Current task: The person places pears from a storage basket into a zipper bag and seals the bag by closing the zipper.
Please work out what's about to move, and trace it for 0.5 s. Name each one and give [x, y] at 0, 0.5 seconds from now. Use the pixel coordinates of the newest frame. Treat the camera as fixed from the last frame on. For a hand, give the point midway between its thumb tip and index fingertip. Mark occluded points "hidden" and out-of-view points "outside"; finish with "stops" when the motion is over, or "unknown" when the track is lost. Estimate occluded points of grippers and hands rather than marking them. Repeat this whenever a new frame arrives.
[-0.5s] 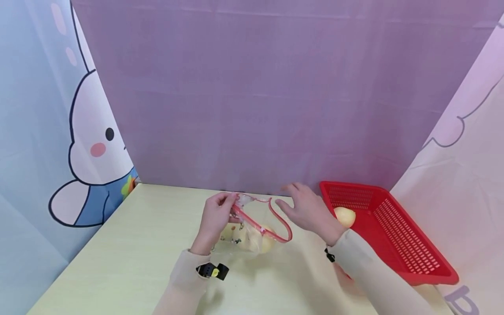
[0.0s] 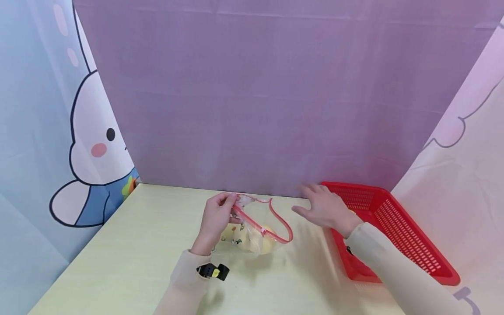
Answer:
right hand: [296, 201] [316, 195]

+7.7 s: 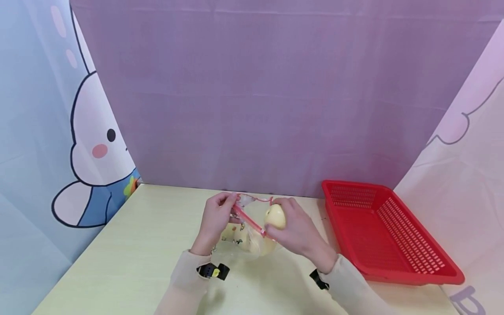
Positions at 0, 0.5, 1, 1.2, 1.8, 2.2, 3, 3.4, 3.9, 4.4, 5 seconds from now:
pale yellow pear: [276, 217] [268, 212] [240, 212] [239, 212] [241, 215] hidden hidden hidden hidden hidden hidden
left hand: [236, 197] [237, 197] [232, 195] [230, 194] [235, 198] [240, 211] [254, 246] [231, 210] [202, 189] [211, 188] [217, 190]
right hand: [269, 216] [261, 208] [262, 202] [263, 200] [263, 202] [264, 200] [268, 200] [276, 197] [293, 198] [309, 196] [312, 197]

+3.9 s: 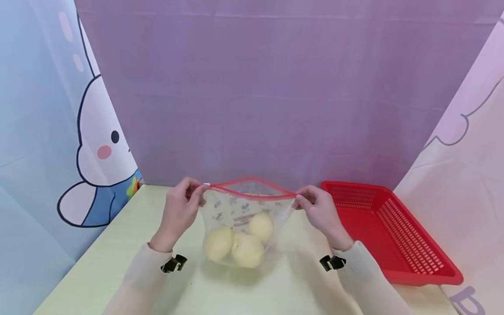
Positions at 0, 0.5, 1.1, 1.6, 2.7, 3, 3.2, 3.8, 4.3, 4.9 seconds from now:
clear zipper bag with red seal: [246, 223] [257, 225] [260, 227] [258, 231] [255, 234] [253, 236] [253, 236] [251, 241] stops
left hand: [204, 189] [212, 189] [218, 191] [220, 192] [229, 195] [226, 194] [226, 194] [227, 195] [228, 196] [232, 198]
right hand: [293, 198] [309, 196] [312, 198] [279, 192] [239, 190] [230, 191] [227, 194] [229, 195] [233, 200] [236, 203]

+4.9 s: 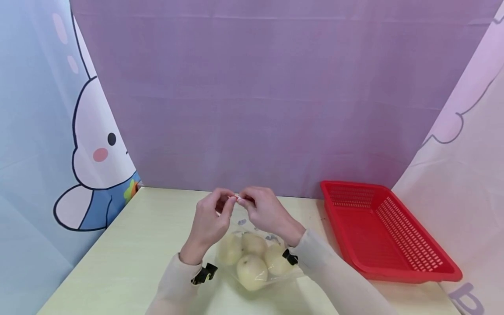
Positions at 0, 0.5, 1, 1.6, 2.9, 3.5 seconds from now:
clear zipper bag with red seal: [254, 246] [254, 247] [255, 244] [254, 242] [251, 236] [252, 235]
left hand: [233, 199] [232, 200] [229, 199] [227, 199] [221, 195] [221, 194]
right hand: [237, 204] [234, 207] [244, 208] [247, 207] [251, 206] [255, 205]

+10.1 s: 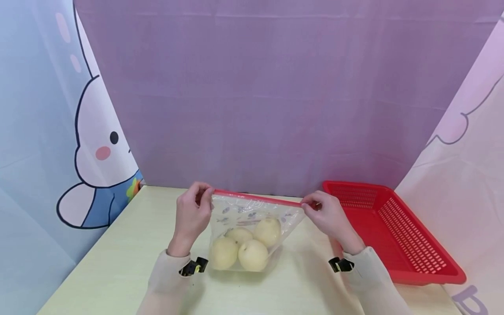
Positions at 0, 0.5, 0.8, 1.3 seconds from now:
left hand: [211, 191] [211, 191] [212, 192] [218, 180]

